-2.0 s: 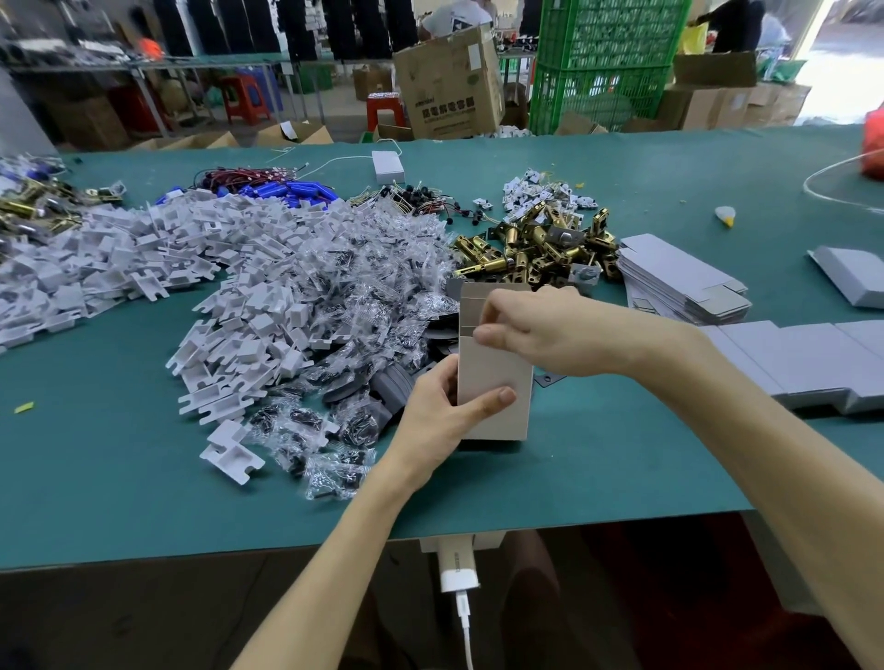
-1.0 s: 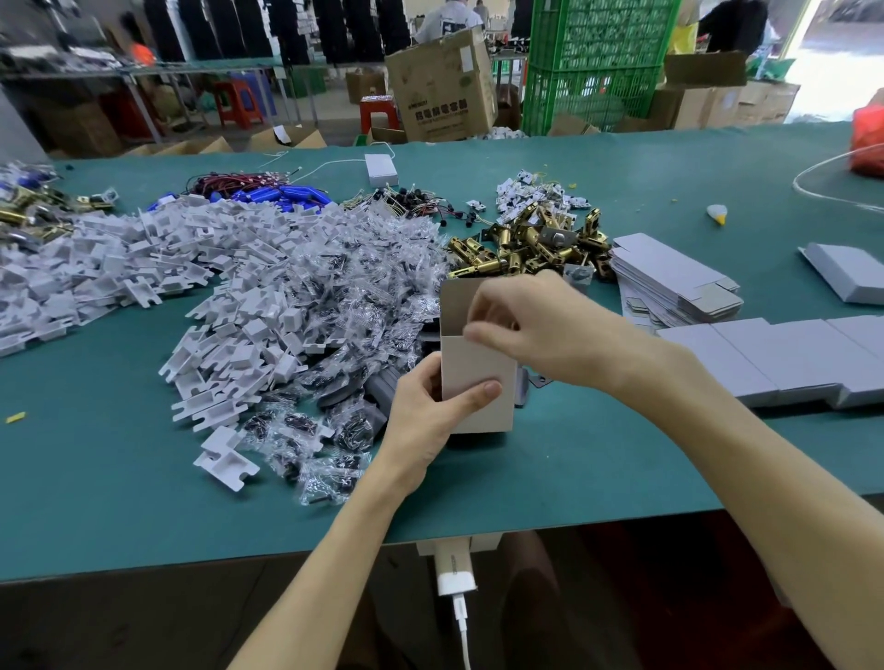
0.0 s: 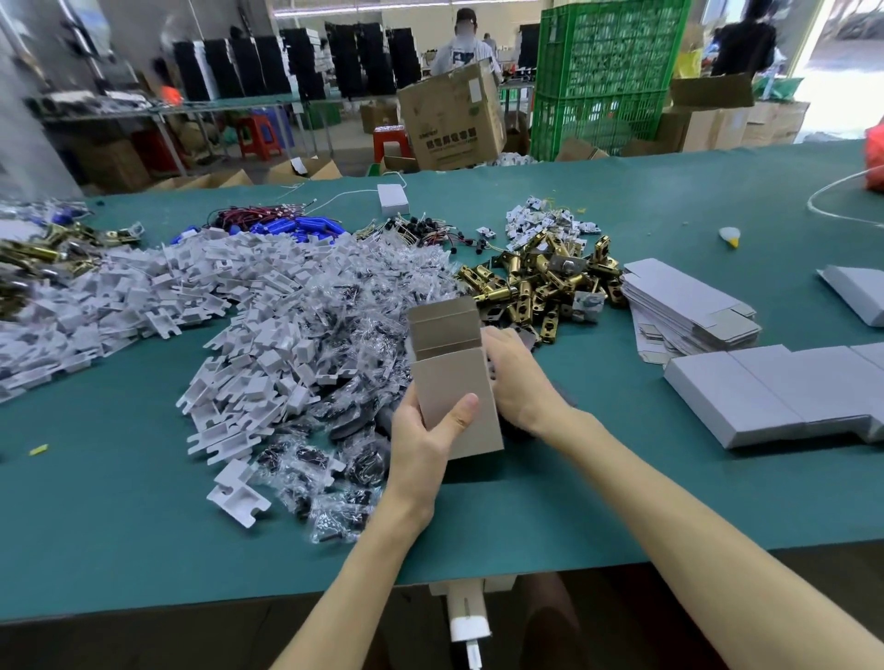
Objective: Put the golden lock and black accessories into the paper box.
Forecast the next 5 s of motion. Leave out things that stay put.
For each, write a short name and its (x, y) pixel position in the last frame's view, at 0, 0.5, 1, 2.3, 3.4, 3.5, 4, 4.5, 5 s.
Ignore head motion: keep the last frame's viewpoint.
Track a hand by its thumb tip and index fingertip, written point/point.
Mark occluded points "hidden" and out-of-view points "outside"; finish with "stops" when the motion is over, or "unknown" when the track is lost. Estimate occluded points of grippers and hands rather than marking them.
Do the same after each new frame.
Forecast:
white paper box with brown interior: (456, 390) (440, 384) (459, 390) (479, 403) (478, 401) (477, 400) (480, 409) stops
clear bag of black accessories: hidden hidden (518, 323) (472, 352) hidden hidden hidden hidden hidden
left hand: (472, 393)/(458, 371) (457, 391)/(441, 369) (479, 402)/(462, 376) (502, 410)/(480, 382) (455, 372)/(464, 363) (439, 372)/(437, 342) (446, 377)/(455, 352) (432, 352)/(460, 356) (463, 312)/(451, 329)
right hand: (460, 375)/(451, 348) (439, 368)/(436, 364) (533, 306)/(535, 314) (481, 344)/(479, 336) (507, 378)/(509, 345) (503, 385)/(507, 348) (508, 391)/(507, 357) (506, 390)/(503, 369) (504, 396)/(503, 373)

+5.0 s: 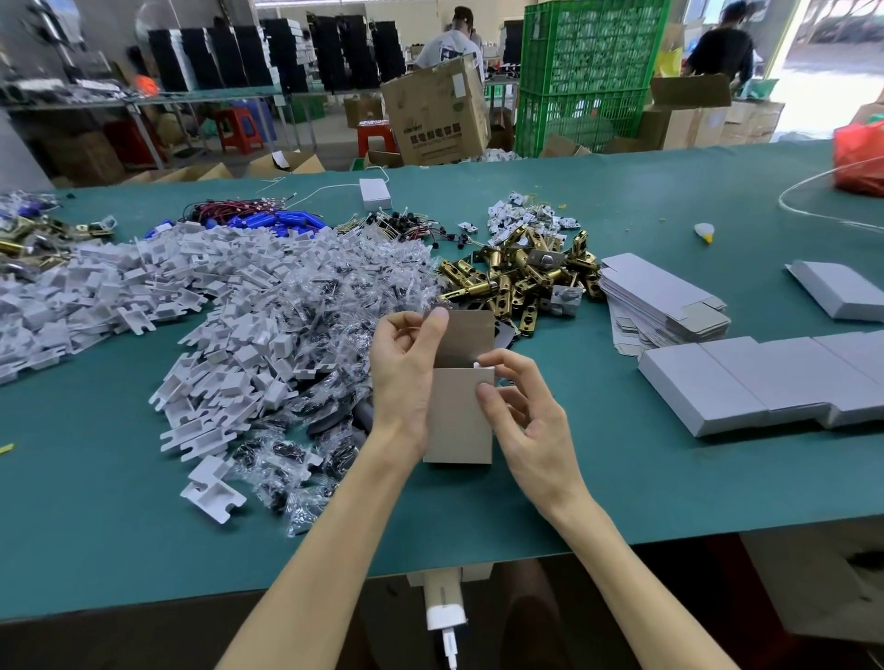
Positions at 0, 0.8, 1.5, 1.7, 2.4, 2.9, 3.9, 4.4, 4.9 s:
left hand: (439, 305)/(428, 322) (438, 333)/(461, 337) (441, 340)/(461, 339) (439, 335)/(462, 342) (449, 346)/(455, 349) (452, 356)/(452, 360) (447, 359)/(455, 368) (441, 361)/(455, 366) (437, 362)/(451, 363)
right hand: (480, 387)/(478, 365) (479, 386)/(483, 355) (479, 387)/(491, 352) (479, 387)/(501, 331) (483, 383)/(486, 346) (488, 375)/(483, 354) (483, 381)/(470, 366) (478, 380)/(471, 363) (476, 387)/(474, 357)

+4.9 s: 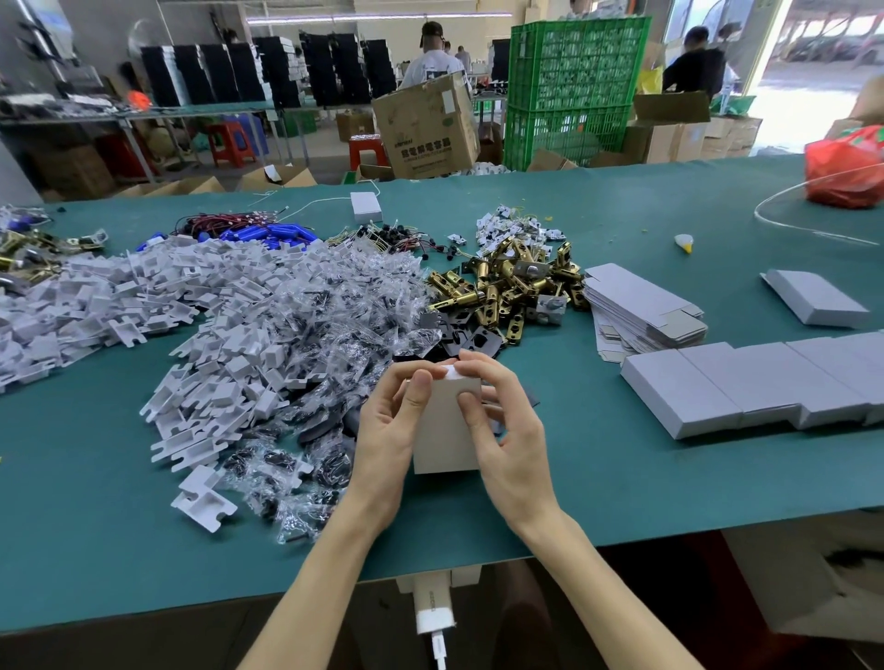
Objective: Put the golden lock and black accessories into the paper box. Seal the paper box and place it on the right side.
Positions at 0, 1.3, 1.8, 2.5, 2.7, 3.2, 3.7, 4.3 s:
white paper box with brown interior: (446, 426) (534, 421) (570, 439) (638, 396) (681, 387) (680, 394) stops
white folding box blank: (644, 294) (644, 294) (644, 294) (644, 294) (644, 294) (650, 287) (618, 264) (466, 392)
closed white paper box: (678, 391) (678, 391) (678, 391) (678, 391) (736, 379) stops
closed white paper box: (739, 381) (739, 381) (739, 381) (739, 381) (791, 375) stops
closed white paper box: (801, 380) (801, 380) (801, 380) (801, 380) (847, 373) (839, 369) stops
closed white paper box: (852, 367) (852, 367) (852, 367) (852, 367) (880, 354) outside stops
left hand: (425, 369)/(438, 370) (440, 400)/(464, 403) (436, 408)/(454, 404) (439, 417)/(458, 414) (443, 422)/(459, 418) (444, 422)/(462, 421) (446, 423)/(462, 423) (454, 381)/(440, 374)
right hand: (463, 393)/(461, 364) (523, 440)/(536, 374) (489, 457)/(489, 398) (563, 406)/(574, 361) (606, 402)/(607, 358) (612, 314)/(625, 302) (666, 276)/(653, 278) (496, 381)/(485, 394)

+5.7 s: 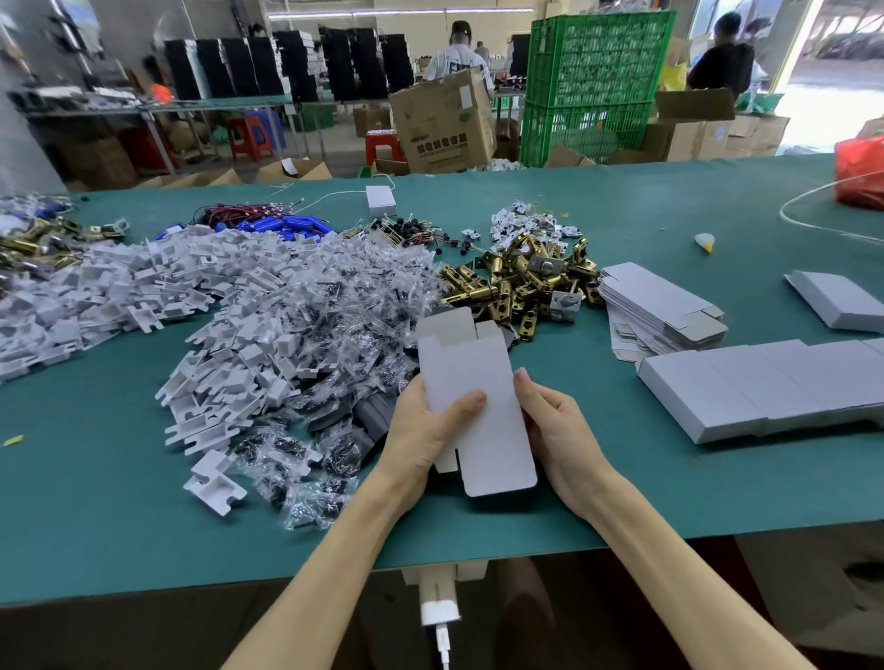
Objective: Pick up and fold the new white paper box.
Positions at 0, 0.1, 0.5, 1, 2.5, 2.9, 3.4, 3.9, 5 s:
white folding box blank: (477, 403) (477, 403) (477, 406) (481, 412) (489, 434) (492, 425) (497, 411) (483, 406) (487, 437)
left hand: (484, 396)/(467, 375) (482, 398)/(469, 377) (480, 402)/(473, 378) (471, 371)/(429, 319) (525, 363)/(488, 370) (512, 360)/(473, 336) (480, 391)/(488, 380) (469, 390)/(476, 383) (462, 381)/(464, 411)
right hand: (515, 373)/(482, 387) (512, 377)/(483, 389) (520, 374)/(485, 393) (518, 375)/(494, 403) (495, 378)/(455, 378) (496, 375)/(465, 377) (510, 380)/(495, 383) (506, 390)/(509, 391) (521, 375)/(517, 416)

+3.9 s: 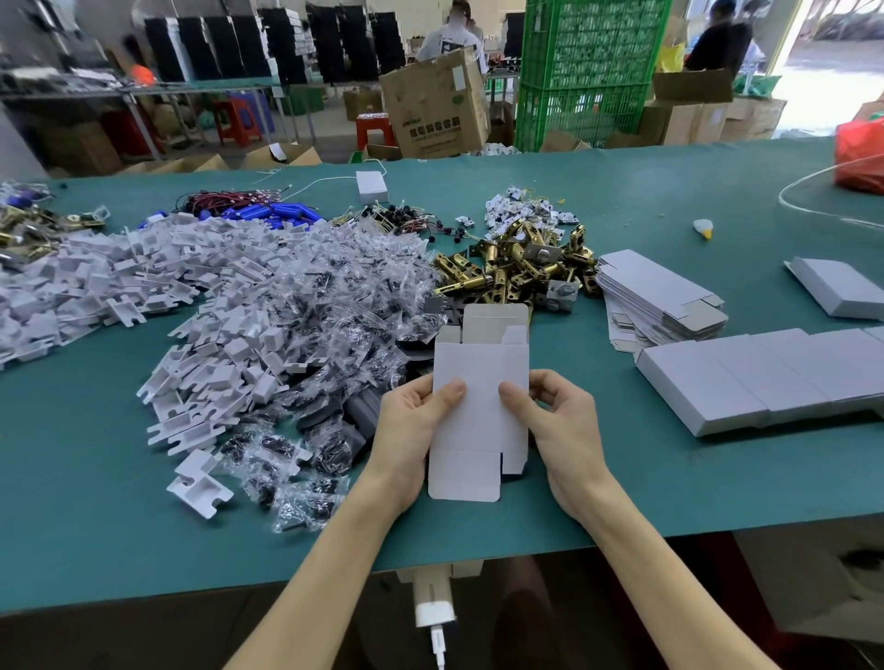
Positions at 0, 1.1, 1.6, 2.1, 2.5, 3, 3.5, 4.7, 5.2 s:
white folding box blank: (478, 402) (481, 434) (466, 391) (491, 373) (477, 375) (469, 388) (472, 422) (463, 457) (464, 463)
left hand: (463, 385)/(470, 377) (456, 376)/(458, 406) (443, 377)/(451, 393) (463, 383)/(462, 410) (438, 369)/(452, 395) (427, 365)/(446, 377) (446, 368)/(441, 340) (441, 375)/(452, 384) (446, 378)/(443, 359)
right hand: (501, 384)/(505, 385) (517, 369)/(513, 410) (498, 380)/(491, 404) (519, 377)/(507, 389) (518, 380)/(498, 405) (510, 379)/(506, 352) (490, 385)/(504, 336) (496, 389)/(486, 396) (493, 389)/(499, 355)

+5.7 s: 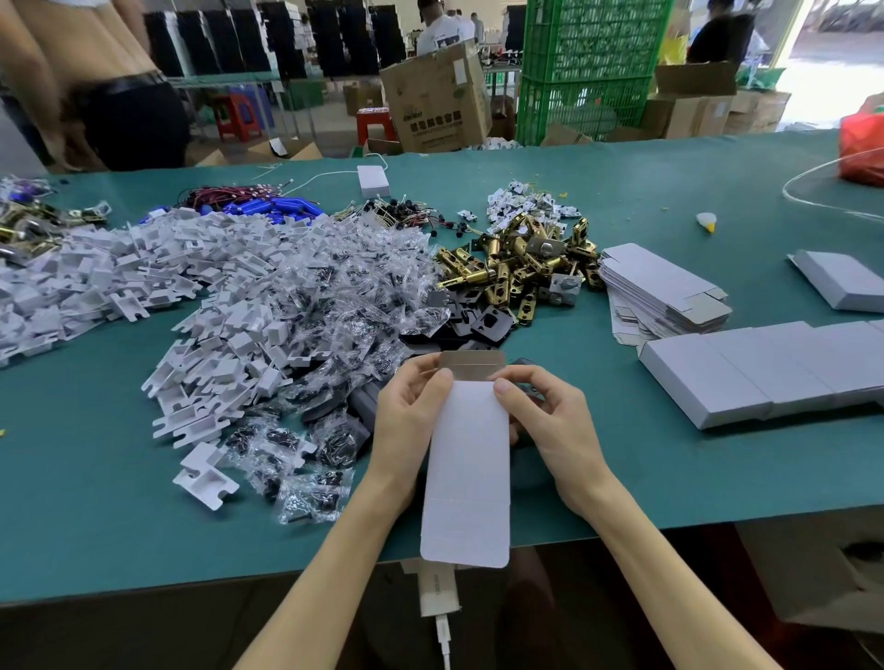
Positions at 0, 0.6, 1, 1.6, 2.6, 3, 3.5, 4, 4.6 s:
white folding box blank: (468, 455) (488, 460) (491, 468) (496, 475) (495, 487) (509, 488) (505, 469) stops
left hand: (447, 373)/(451, 362) (457, 361)/(459, 377) (456, 374)/(466, 378) (460, 381)/(473, 382) (471, 394)/(473, 399) (477, 393)/(476, 399) (461, 376)/(455, 390) (467, 373)/(454, 395) (465, 380)/(476, 375)
right hand: (498, 382)/(493, 383) (501, 380)/(506, 360) (505, 375)/(495, 379) (499, 378)/(496, 382) (500, 392)/(497, 396) (501, 381)/(499, 387) (493, 388)/(486, 384) stops

